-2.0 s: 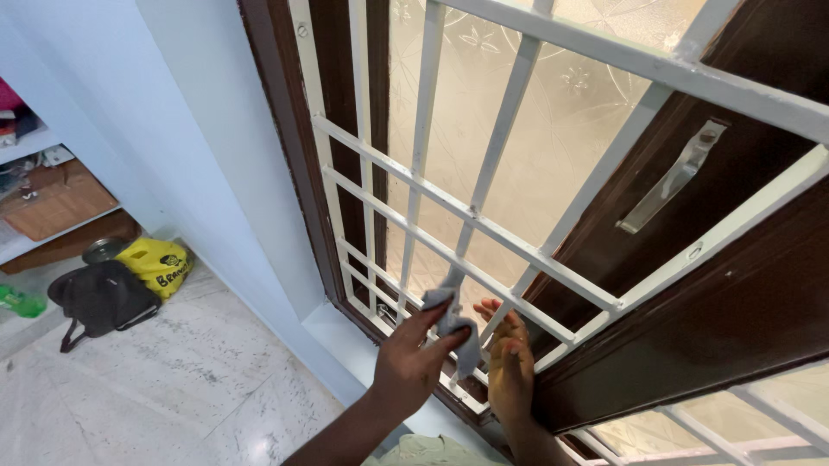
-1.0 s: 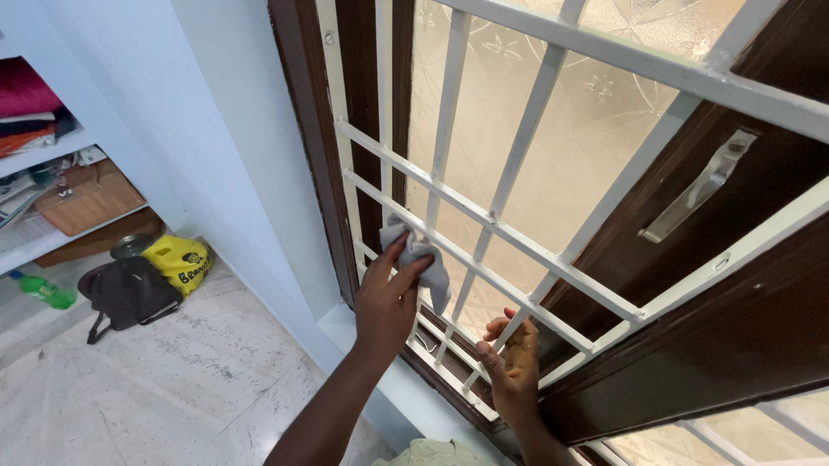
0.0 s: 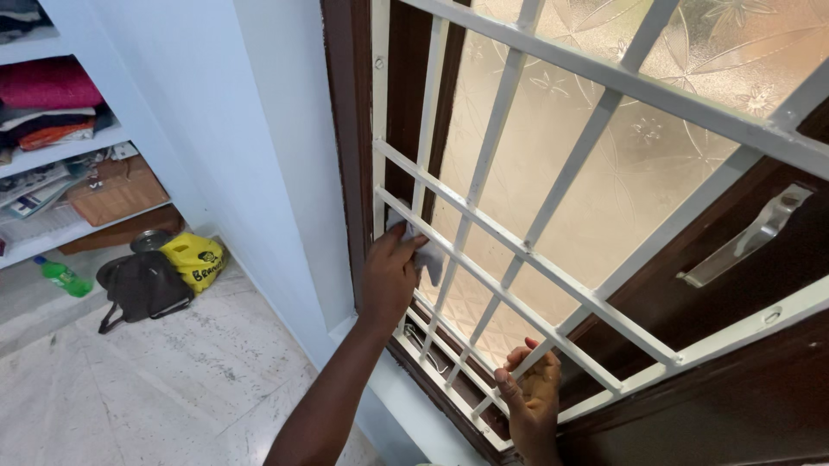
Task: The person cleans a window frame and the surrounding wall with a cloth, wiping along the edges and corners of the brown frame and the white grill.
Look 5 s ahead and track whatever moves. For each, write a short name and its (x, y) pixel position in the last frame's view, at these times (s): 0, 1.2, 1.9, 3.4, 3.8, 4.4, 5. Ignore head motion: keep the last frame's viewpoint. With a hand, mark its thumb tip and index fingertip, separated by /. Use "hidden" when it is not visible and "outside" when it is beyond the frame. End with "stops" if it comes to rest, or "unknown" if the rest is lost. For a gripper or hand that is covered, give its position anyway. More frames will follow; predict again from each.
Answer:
grey cloth: (420, 249) (379, 261) (374, 286) (400, 331) (430, 345) (426, 357) (453, 380)
left hand: (407, 255)/(421, 238) (360, 273)/(364, 263) (376, 296)/(375, 288) (390, 339)/(390, 331) (422, 346)/(420, 333) (416, 372)/(417, 365) (444, 387)/(446, 379)

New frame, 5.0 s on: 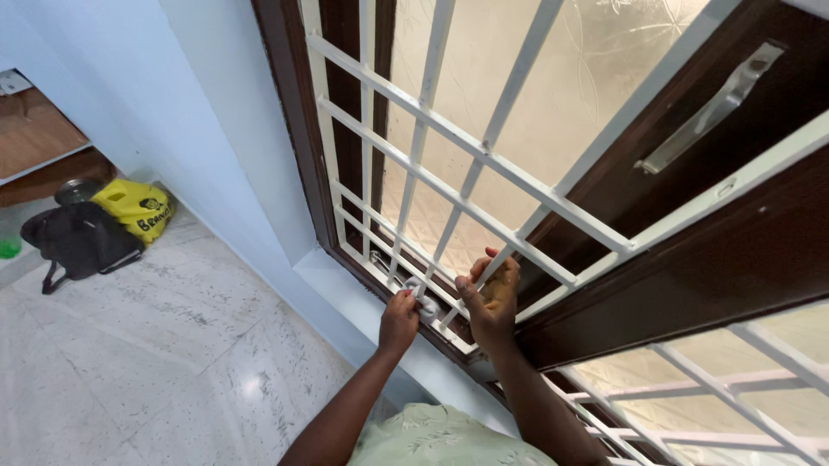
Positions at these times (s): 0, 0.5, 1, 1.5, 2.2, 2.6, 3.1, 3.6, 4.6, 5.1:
grey cloth: (422, 302) (457, 325) (449, 324) (449, 331) (355, 248) (347, 254) (357, 252) (374, 269) (488, 395) (535, 434)
left hand: (415, 308)/(416, 301) (453, 328)/(450, 321) (451, 349)/(453, 343) (442, 348)/(446, 341) (348, 264)/(353, 254) (341, 268)/(346, 256) (348, 256)/(340, 243) (366, 276)/(359, 262) (477, 398)/(475, 374) (529, 445)/(520, 420)
right hand: (462, 281)/(486, 253) (464, 279)/(491, 247) (463, 314)/(499, 274) (444, 345)/(444, 331) (426, 338)/(426, 326) (425, 335)/(426, 326) (423, 334)/(426, 328) (424, 337)/(427, 333) outside/(530, 460) outside

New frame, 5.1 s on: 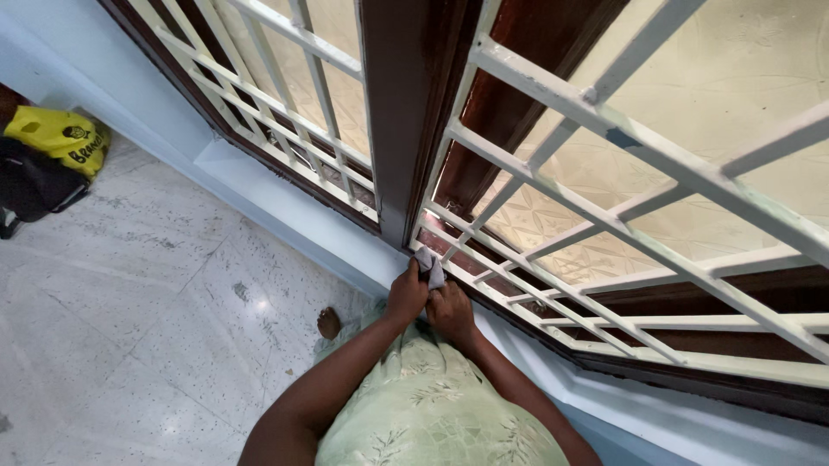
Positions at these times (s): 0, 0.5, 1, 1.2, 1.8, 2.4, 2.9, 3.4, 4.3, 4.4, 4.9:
grey cloth: (430, 267) (430, 270) (418, 252) (411, 253) (457, 290) (517, 329) (501, 309) (496, 292) (720, 225) (707, 226) (614, 230)
left hand: (423, 275)/(417, 257) (423, 277)/(416, 262) (392, 264)/(398, 252) (388, 257)/(388, 255) (390, 276)/(390, 272) (425, 296)/(433, 291) (413, 284)/(430, 277) (413, 276)/(421, 270) (412, 274)/(428, 279) (411, 273)/(428, 275) (419, 263)/(436, 264)
right hand: (430, 299)/(433, 294) (441, 311)/(459, 303) (409, 266)/(417, 266) (400, 266)/(423, 261) (452, 300)/(467, 304) (505, 322)/(524, 334) (488, 301)/(517, 310) (508, 284)/(518, 294) (663, 204)/(751, 238) (647, 211)/(723, 237) (576, 224)/(623, 233)

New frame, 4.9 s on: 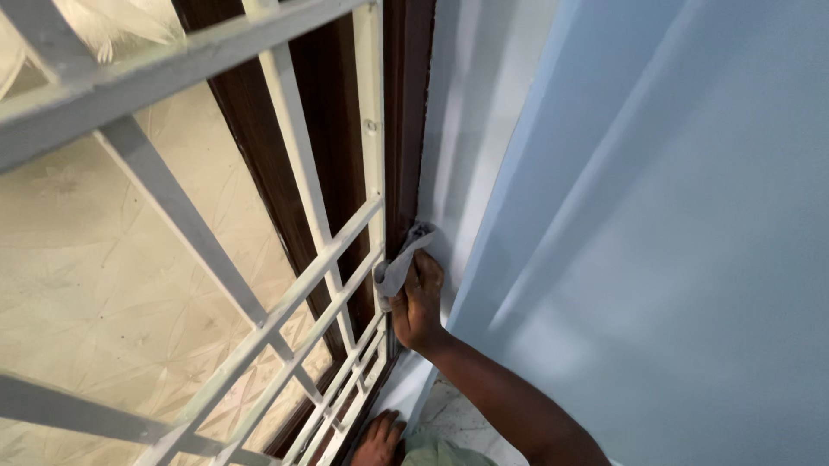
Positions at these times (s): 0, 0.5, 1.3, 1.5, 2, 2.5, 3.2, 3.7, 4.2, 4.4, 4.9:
grey cloth: (402, 263) (411, 225) (416, 300) (414, 294) (414, 141) (422, 293) (417, 329) (404, 193) (415, 255) (419, 302) (422, 346)
left hand: (406, 439)/(407, 418) (425, 440)/(424, 415) (431, 426)/(432, 405) (428, 424)/(429, 403) (428, 427)/(431, 407) (435, 425)/(429, 409) (430, 425)/(428, 412) (425, 429)/(426, 417) (426, 421)/(426, 408) stops
right hand: (395, 290)/(405, 257) (409, 252)/(418, 216) (415, 323)/(422, 293) (412, 313)/(420, 283) (419, 175)/(422, 137) (425, 312)/(419, 290) (413, 338)/(424, 313) (416, 218)/(414, 180) (417, 266)/(416, 246) (421, 320)/(416, 297) (425, 358)/(431, 324)

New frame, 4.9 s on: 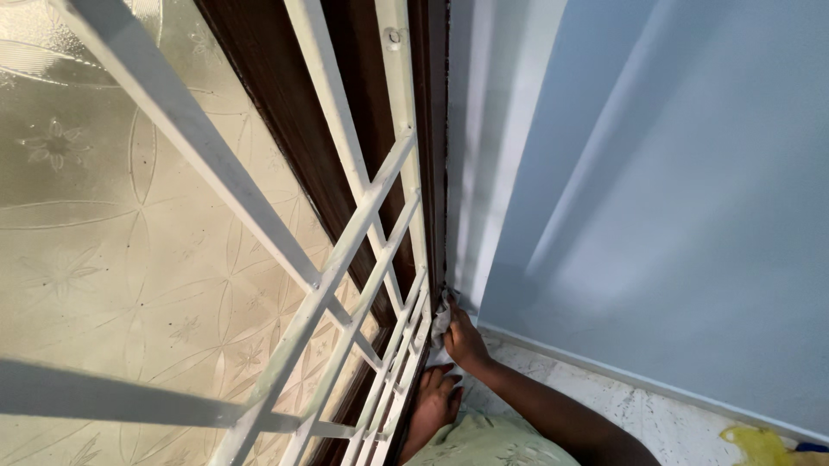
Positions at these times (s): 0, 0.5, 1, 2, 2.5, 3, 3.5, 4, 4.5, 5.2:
grey cloth: (442, 318) (438, 253) (459, 244) (426, 216) (411, 168) (436, 183) (441, 274) (442, 309) (438, 275) (402, 142)
right hand: (446, 329)/(449, 295) (436, 278)/(450, 238) (471, 249)/(455, 243) (403, 269)/(400, 238) (411, 191)/(404, 158) (425, 224)/(421, 181) (445, 297)/(438, 276) (444, 316)/(450, 290) (446, 284)/(447, 263) (402, 173)/(398, 139)

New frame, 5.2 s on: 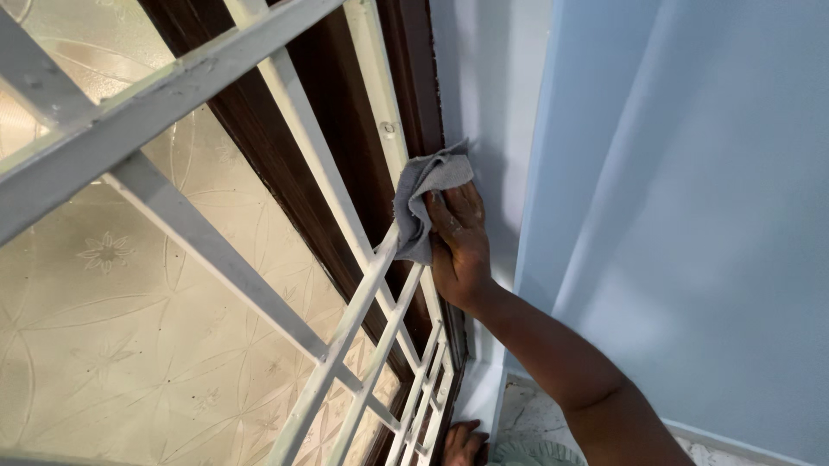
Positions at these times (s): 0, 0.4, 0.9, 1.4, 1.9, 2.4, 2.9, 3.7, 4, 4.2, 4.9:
grey cloth: (425, 194) (446, 259) (473, 340) (470, 352) (452, 276) (426, 218) (455, 306) (474, 352) (474, 346) (480, 316) (467, 222)
left hand: (488, 444)/(487, 431) (487, 446)/(488, 432) (493, 441)/(491, 428) (495, 441)/(494, 426) (495, 444)/(494, 430) (497, 456)/(496, 442) (497, 456)/(498, 441) (497, 423)/(496, 410) (497, 419)/(495, 406) (496, 418)/(495, 407) (489, 453)/(488, 445)
right hand: (425, 222)/(421, 192) (441, 281)/(441, 257) (476, 356)/(478, 337) (477, 370)/(475, 340) (465, 299)/(463, 267) (447, 256)/(417, 216) (458, 324)/(448, 305) (481, 353)/(472, 334) (482, 352)/(477, 321) (485, 330)/(488, 300) (473, 230)/(470, 204)

